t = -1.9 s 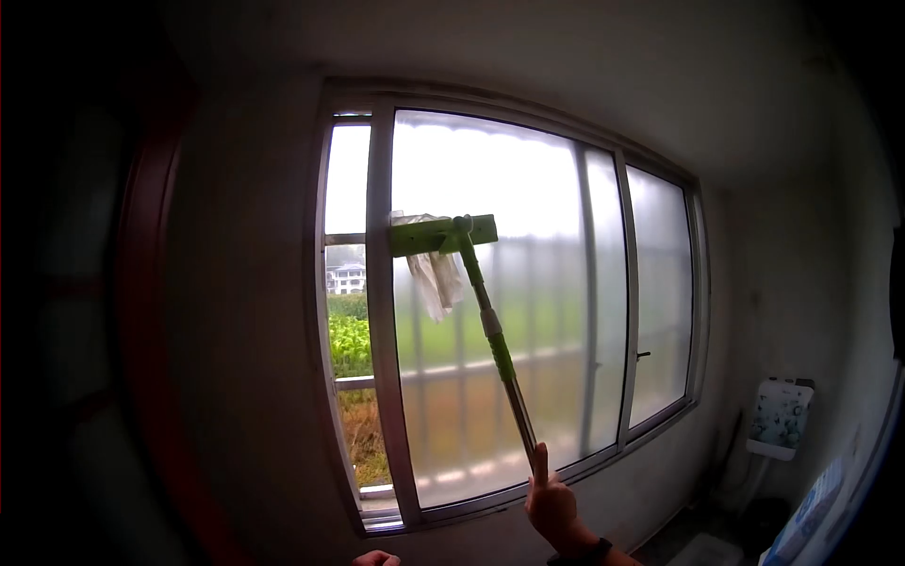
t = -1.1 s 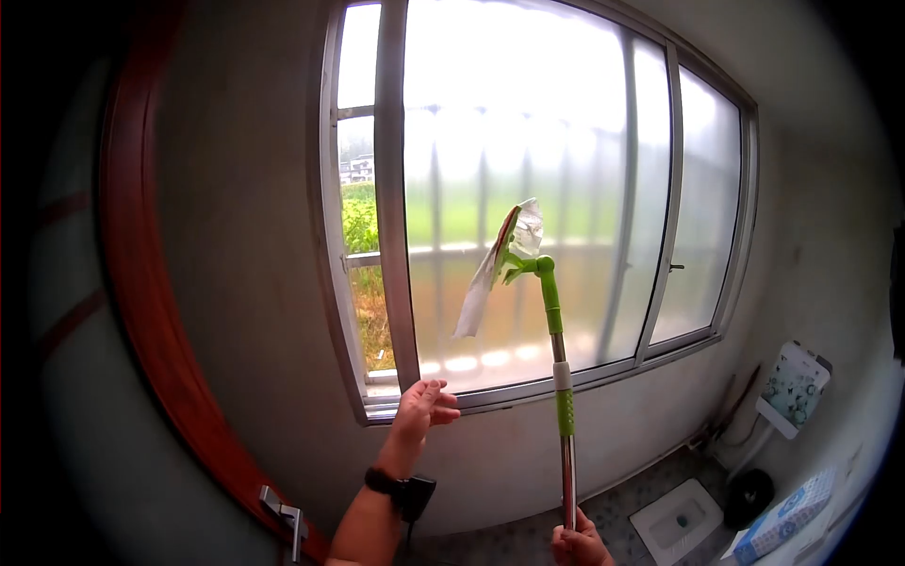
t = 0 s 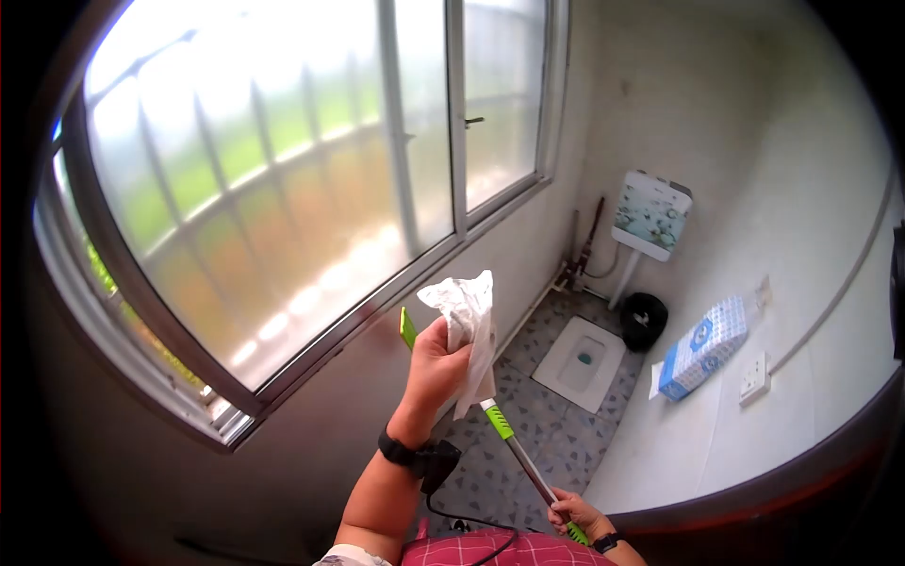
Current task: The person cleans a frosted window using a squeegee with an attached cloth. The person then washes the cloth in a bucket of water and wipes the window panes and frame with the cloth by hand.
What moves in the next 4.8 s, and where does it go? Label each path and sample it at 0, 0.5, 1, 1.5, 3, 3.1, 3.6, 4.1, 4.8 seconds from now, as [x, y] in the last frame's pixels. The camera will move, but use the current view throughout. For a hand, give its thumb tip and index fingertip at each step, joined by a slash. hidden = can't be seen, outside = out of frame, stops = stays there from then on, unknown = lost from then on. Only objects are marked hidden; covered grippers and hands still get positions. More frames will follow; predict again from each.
green long-handled squeegee: [491, 409] [548, 492] [590, 553] outside hidden hidden hidden hidden hidden
white cloth: [470, 320] [453, 421] [541, 454] [671, 560] hidden hidden [793, 563] outside hidden
left hand: [481, 340]/[479, 320] [453, 412]/[457, 406] [542, 459]/[550, 447] outside/[674, 558] unknown
right hand: [553, 504]/[540, 488] [572, 557]/[573, 539] outside outside unknown

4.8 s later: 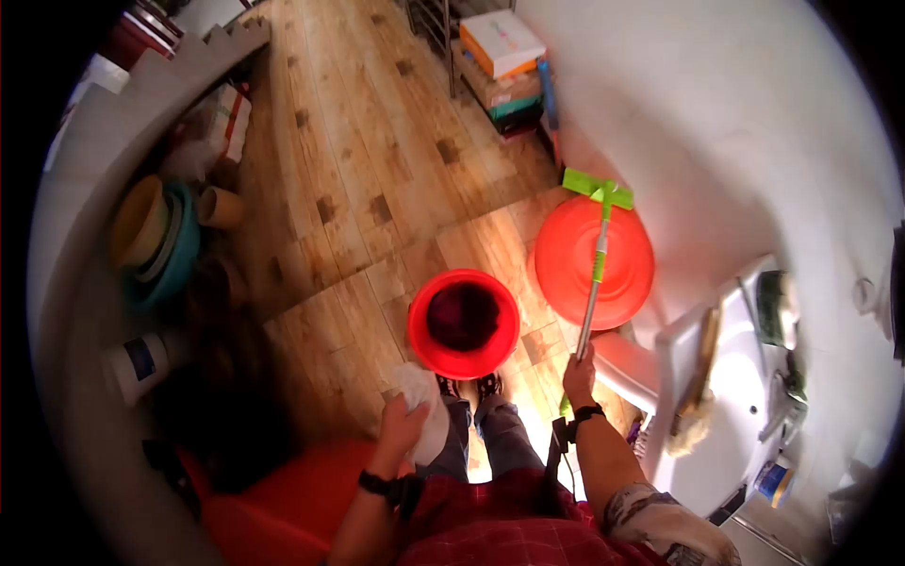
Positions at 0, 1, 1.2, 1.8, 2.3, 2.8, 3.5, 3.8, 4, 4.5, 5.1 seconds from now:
white cloth: [426, 406] [465, 306] [466, 313] [443, 315] [447, 316] [459, 319] [453, 327] [462, 308] [464, 316] [473, 328] [460, 311]
left hand: [423, 401]/[423, 390] [484, 324]/[480, 299] [478, 325]/[476, 309] [444, 321]/[447, 303] [445, 332]/[449, 316] [443, 308]/[454, 309] [438, 308]/[456, 308] [448, 307]/[465, 302] [453, 301]/[469, 294] [440, 314]/[450, 322] [450, 309]/[465, 307]
right hand: [572, 350]/[588, 339] [497, 353]/[497, 338] [515, 352]/[515, 340] [476, 325]/[482, 306] [465, 333]/[467, 319] [465, 304]/[465, 306] [448, 325]/[446, 317] [447, 312]/[450, 313] [461, 296]/[468, 300] [473, 309]/[468, 310] [449, 315]/[452, 322]

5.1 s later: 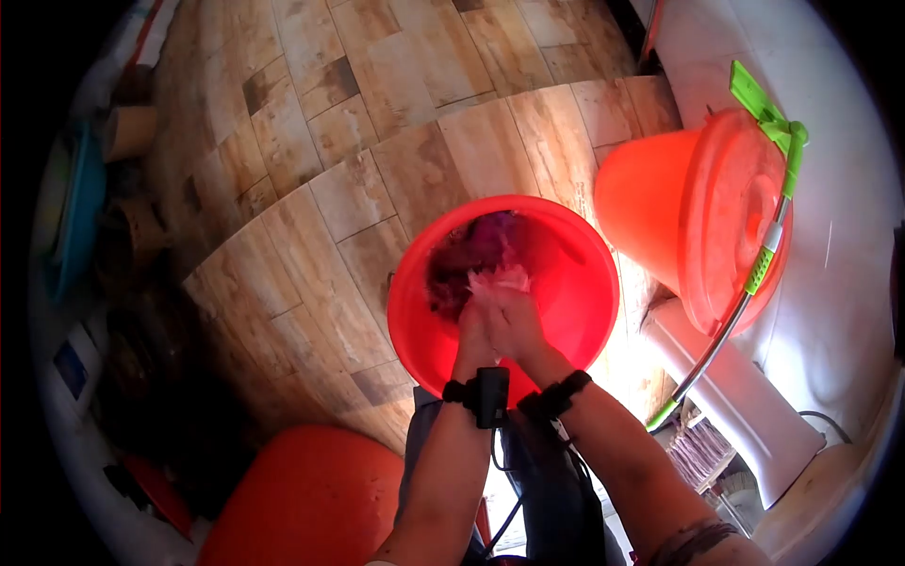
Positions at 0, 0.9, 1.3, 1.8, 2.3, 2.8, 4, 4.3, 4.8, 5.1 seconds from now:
white cloth: [499, 280] [482, 289] [493, 263] [470, 290] [474, 303] [486, 286] hidden hidden hidden hidden
left hand: [482, 278]/[507, 270] [444, 273]/[480, 271] [480, 276]/[505, 277] [447, 260]/[475, 266] [441, 269]/[469, 274] [444, 254]/[464, 250] [477, 342]/[515, 323] [499, 414]/[578, 378] outside/[728, 523] [735, 519]/[695, 491]
right hand: [478, 292]/[481, 299] [486, 272]/[487, 266] [476, 278]/[477, 278] [490, 264]/[496, 249] [456, 299]/[452, 283] [503, 237]/[508, 249] [492, 326]/[502, 341] [537, 467]/[537, 409] outside/[785, 453] outside/[731, 556]

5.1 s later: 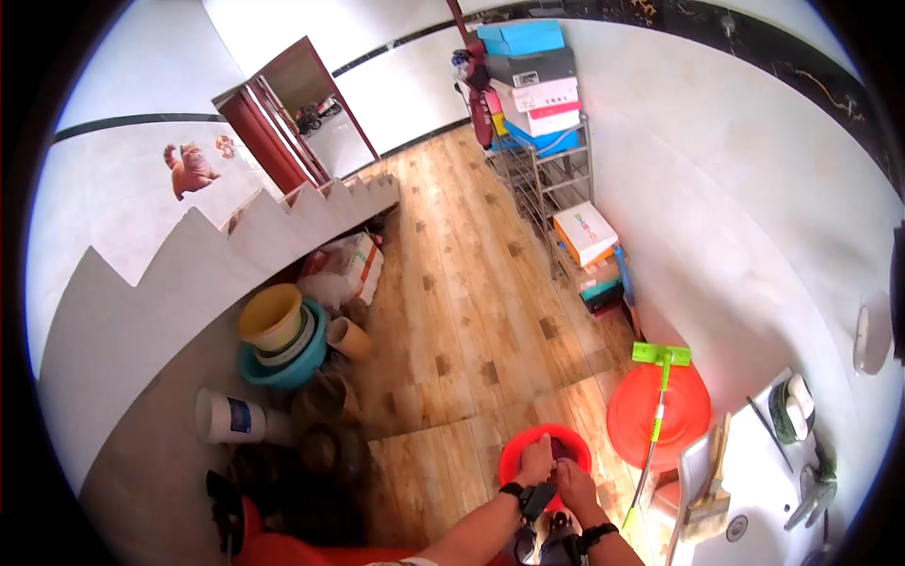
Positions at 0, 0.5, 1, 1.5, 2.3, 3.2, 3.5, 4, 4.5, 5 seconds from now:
white cloth: hidden hidden [543, 495] outside hidden hidden hidden hidden hidden hidden
left hand: [548, 438]/[552, 448] [536, 431]/[545, 447] [540, 460]/[570, 466] outside unknown
right hand: [560, 463]/[560, 458] [580, 480]/[582, 475] [553, 518]/[574, 497] outside unknown

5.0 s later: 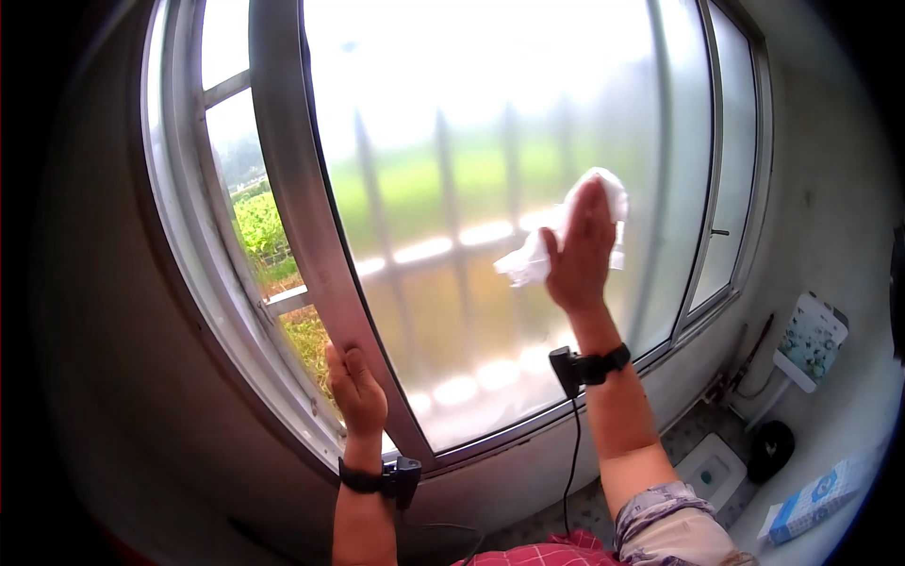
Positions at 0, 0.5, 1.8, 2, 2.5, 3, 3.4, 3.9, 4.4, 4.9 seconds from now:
white cloth: [561, 238] [511, 267] [638, 338] [607, 365] [551, 385] [525, 411] [576, 391] [527, 418] [565, 375] [438, 414]
right hand: [540, 226]/[592, 182] [438, 310]/[486, 260] [628, 325]/[654, 318] [597, 352]/[627, 345] [542, 368]/[575, 342] [500, 405]/[541, 391] [574, 373]/[608, 362] [503, 414]/[540, 397] [563, 357]/[594, 335] [442, 421]/[427, 401]

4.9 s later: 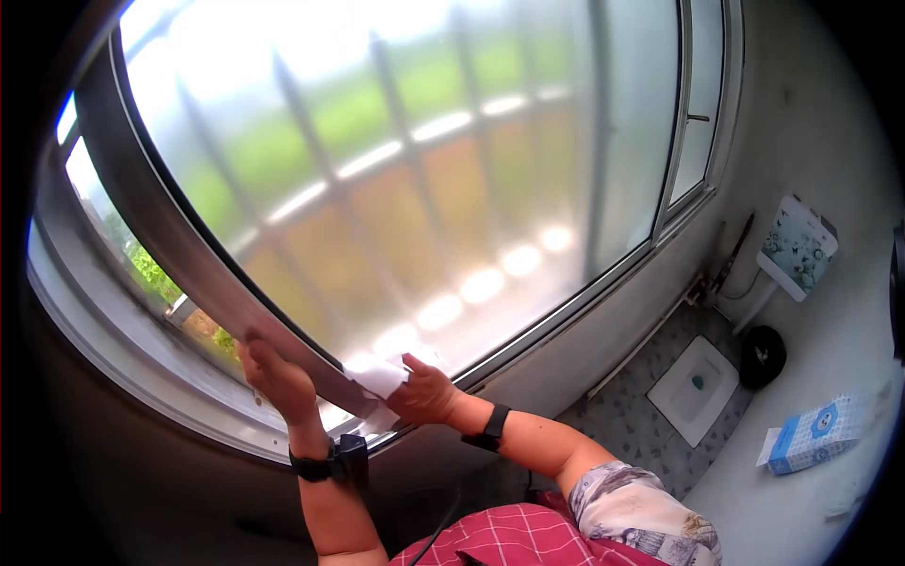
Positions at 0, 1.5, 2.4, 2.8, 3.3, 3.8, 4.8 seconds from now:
white cloth: [376, 383] [610, 131] [644, 191] [634, 253] [522, 344] [572, 305] [409, 428]
left hand: [245, 342]/[264, 325] [219, 356]/[233, 336] [212, 358]/[220, 344] [209, 352]/[216, 338] [226, 345]/[234, 330] [246, 342]/[263, 327] [247, 341]/[265, 323]
right hand: [383, 390]/[359, 373] [599, 117]/[640, 96] [633, 177]/[662, 167] [622, 241]/[648, 230] [491, 345]/[536, 315] [566, 291]/[594, 274] [416, 422]/[404, 404]

